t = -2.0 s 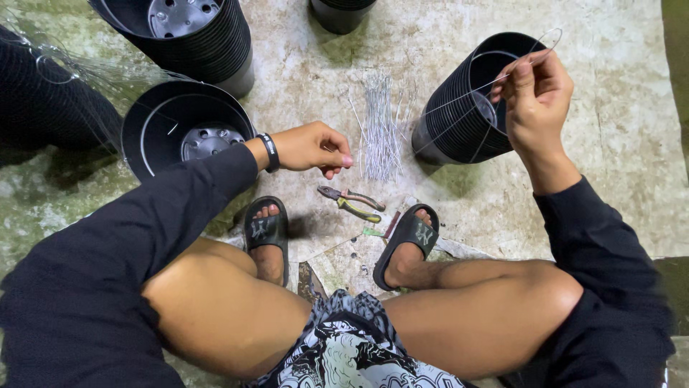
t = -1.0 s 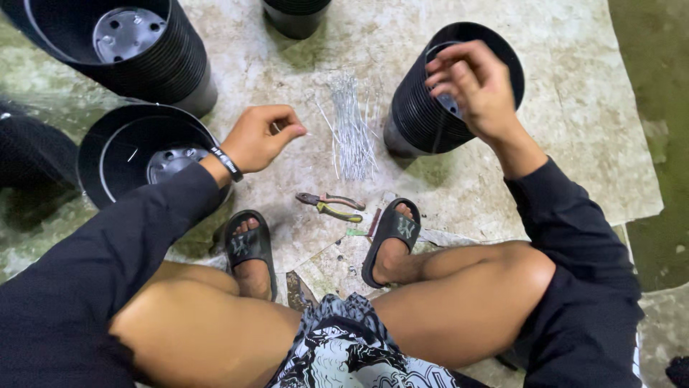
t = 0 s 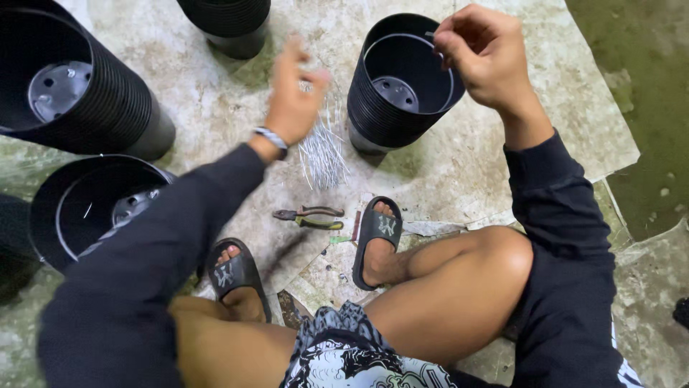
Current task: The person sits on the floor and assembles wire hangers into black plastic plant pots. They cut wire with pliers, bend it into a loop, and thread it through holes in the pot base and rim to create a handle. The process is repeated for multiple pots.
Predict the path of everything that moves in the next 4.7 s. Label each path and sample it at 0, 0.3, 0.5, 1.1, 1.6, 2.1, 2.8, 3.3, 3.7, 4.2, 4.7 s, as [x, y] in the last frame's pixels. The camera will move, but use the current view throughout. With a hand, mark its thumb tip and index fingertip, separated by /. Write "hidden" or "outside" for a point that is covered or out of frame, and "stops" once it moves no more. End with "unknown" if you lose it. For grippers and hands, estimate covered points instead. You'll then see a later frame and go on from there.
black plastic plant pot: [409, 69] [410, 70] [407, 71] [410, 51] [309, 154] [295, 196] [290, 190] [275, 199] [270, 201] [267, 208] [264, 212]
three-strand wire hanger with hook: [433, 34] [466, 11] [458, 14] [450, 11] [439, 8] [257, 16] [309, 14] [257, 38] [238, 27] [186, 40] [233, 36]
left hand: [331, 77]/[308, 43] [404, 120]/[410, 105] [394, 112]/[399, 114] [394, 104]/[403, 100] [260, 241]/[284, 222] [255, 307]/[270, 285] [172, 151]/[180, 144] [187, 133]/[195, 127] [185, 131]/[193, 127] [179, 138]/[188, 135] [150, 157]/[159, 154]
right hand: [441, 35]/[442, 40] [453, 19]/[453, 23] [457, 18]/[456, 23] outside/[452, 12] [420, 33]/[425, 24] [408, 93]/[410, 90] [415, 116]/[419, 118] [385, 163]/[385, 162] [375, 170]/[377, 170] [364, 177]/[366, 175] [374, 156]/[360, 146]

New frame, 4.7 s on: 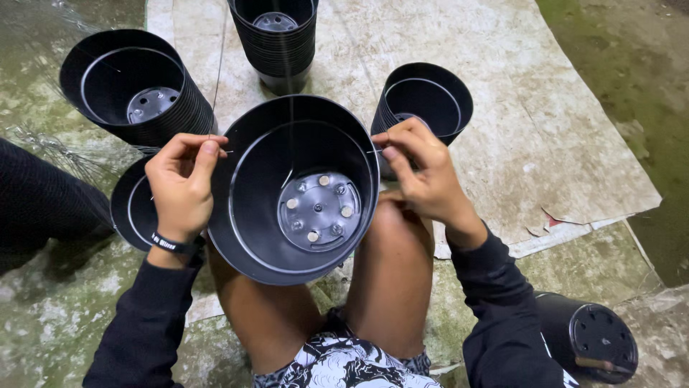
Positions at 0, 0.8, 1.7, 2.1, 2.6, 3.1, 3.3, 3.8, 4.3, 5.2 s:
black plastic plant pot: [295, 190] [305, 195] [311, 180] [320, 180] [313, 179] [313, 178] [313, 177] [314, 164] [312, 166] [342, 190]
three-strand wire hanger with hook: [289, 54] [308, 57] [329, 53] [342, 61] [328, 61] [329, 60] [335, 56] [326, 60] [263, 46] [320, 70]
left hand: [213, 142]/[219, 142] [224, 160]/[228, 158] [249, 149]/[254, 148] [254, 149]/[258, 147] [254, 143]/[258, 143] [251, 141]/[256, 140] [251, 143]/[256, 141] [228, 129]/[230, 123] [228, 134]/[229, 130] [297, 164]/[295, 155]
right hand: [388, 151]/[378, 141] [382, 140]/[382, 135] [358, 139]/[375, 122] [374, 141]/[388, 125] [364, 142]/[377, 125] [365, 132]/[374, 124] [369, 128]/[376, 123] [246, 255]/[268, 200] [334, 200]/[336, 188] [401, 194]/[405, 182]

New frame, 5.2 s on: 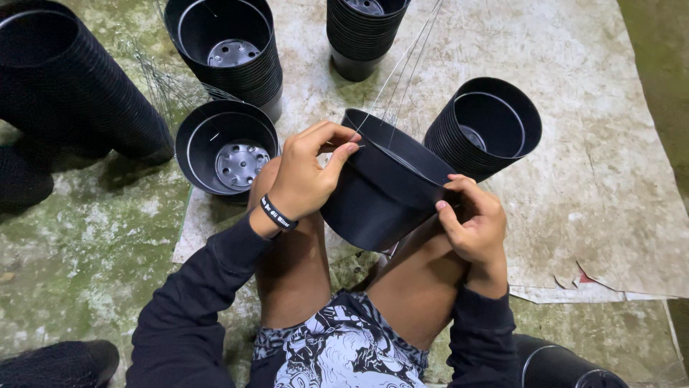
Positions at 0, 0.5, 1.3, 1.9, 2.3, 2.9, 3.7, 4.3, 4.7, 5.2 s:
black plastic plant pot: [388, 181] [387, 177] [377, 173] [377, 172] [376, 173] [373, 167] [361, 179] stops
three-strand wire hanger with hook: [404, 59] [400, 56] [351, 61] [345, 69] [336, 73] [333, 75] [364, 83] [350, 86] [348, 86] [342, 88]
left hand: [353, 144]/[354, 135] [352, 147]/[352, 141] [343, 184]/[339, 168] [334, 189]/[332, 179] [331, 199]/[329, 190] [348, 196]/[344, 193] [363, 208]/[359, 201] [363, 210]/[360, 205] [352, 214]/[365, 206] [355, 200]/[357, 190]
right hand: [441, 202]/[448, 192] [433, 202]/[438, 193] [421, 199]/[424, 194] [353, 212]/[358, 197] [351, 220]/[354, 207] [365, 215]/[369, 199] [375, 186]/[377, 184] [369, 186]/[370, 184] [364, 177]/[366, 178] [362, 187]/[362, 178]

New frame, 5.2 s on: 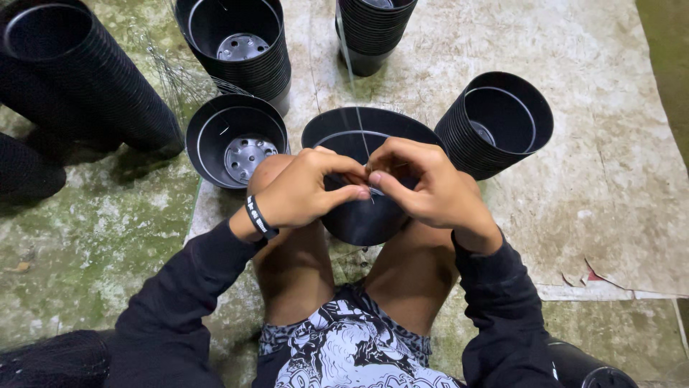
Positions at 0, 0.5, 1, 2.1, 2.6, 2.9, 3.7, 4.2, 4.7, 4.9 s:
black plastic plant pot: [371, 174] [378, 174] [415, 99] [422, 95] [421, 97] [394, 131] [396, 155] [380, 159] stops
three-strand wire hanger with hook: [353, 81] [330, 71] [369, 50] [358, 51] [359, 38] [372, 43] [433, 63] [462, 60] [456, 62] [459, 69]
left hand: [365, 194]/[366, 183] [373, 184]/[364, 182] [363, 130]/[360, 127] [360, 125]/[354, 124] [358, 123]/[349, 123] [339, 118]/[337, 102] [385, 166]/[370, 156] [399, 188]/[390, 178] [401, 172]/[404, 161] [399, 172]/[400, 164]
right hand: [372, 180]/[372, 171] [405, 214]/[414, 201] [390, 169]/[394, 167] [380, 160]/[382, 162] [383, 155]/[382, 154] [437, 154]/[450, 144] [532, 112]/[525, 95] [412, 158]/[416, 151] stops

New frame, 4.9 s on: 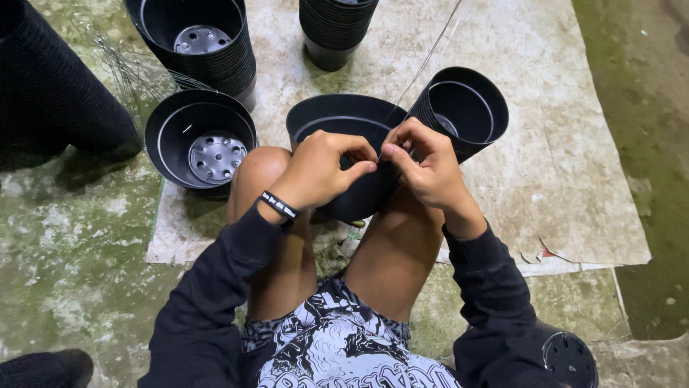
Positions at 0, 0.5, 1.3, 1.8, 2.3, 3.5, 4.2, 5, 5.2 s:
black plastic plant pot: [351, 155] [350, 154] [348, 156] [349, 154] [351, 156] [393, 65] [393, 69] [344, 188] [351, 202]
three-strand wire hanger with hook: [424, 65] [411, 72] [396, 72] [403, 75] [396, 76] [364, 34] [347, 71] [272, 127] [320, 142]
left hand: [372, 165]/[373, 157] [368, 173]/[362, 169] [362, 177]/[371, 172] [362, 178]/[369, 159] [371, 177]/[368, 167] [341, 100]/[341, 104] [334, 93]/[327, 94] [295, 133]/[302, 122] [276, 65]/[301, 78]
right hand: [386, 148]/[389, 147] [376, 161]/[378, 159] [369, 154]/[375, 157] [370, 162]/[375, 155] [397, 188]/[401, 168] [366, 120]/[369, 122] [345, 152]/[347, 149] [395, 217]/[397, 212] [389, 232]/[388, 220]

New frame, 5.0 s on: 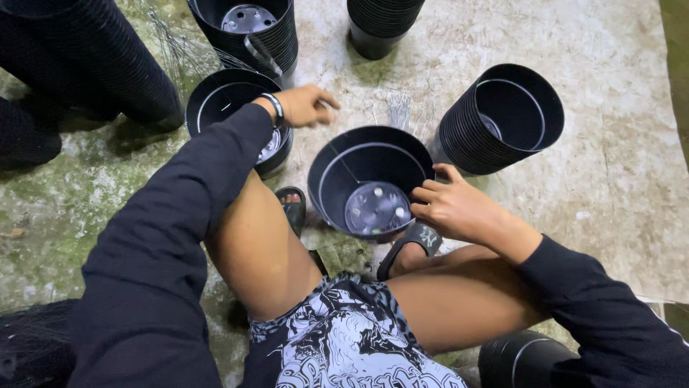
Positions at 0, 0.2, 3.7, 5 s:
black plastic plant pot: [371, 183] [378, 198] [237, 113] [239, 102]
three-strand wire hanger with hook: [307, 113] [353, 134] hidden hidden
left hand: [330, 122]/[338, 111] [317, 50]/[341, 66] [168, 1]/[160, 0] [195, 75]/[190, 46]
right hand: [421, 220]/[424, 215] [413, 235]/[414, 222] [254, 167]/[244, 162] [353, 154]/[356, 143]

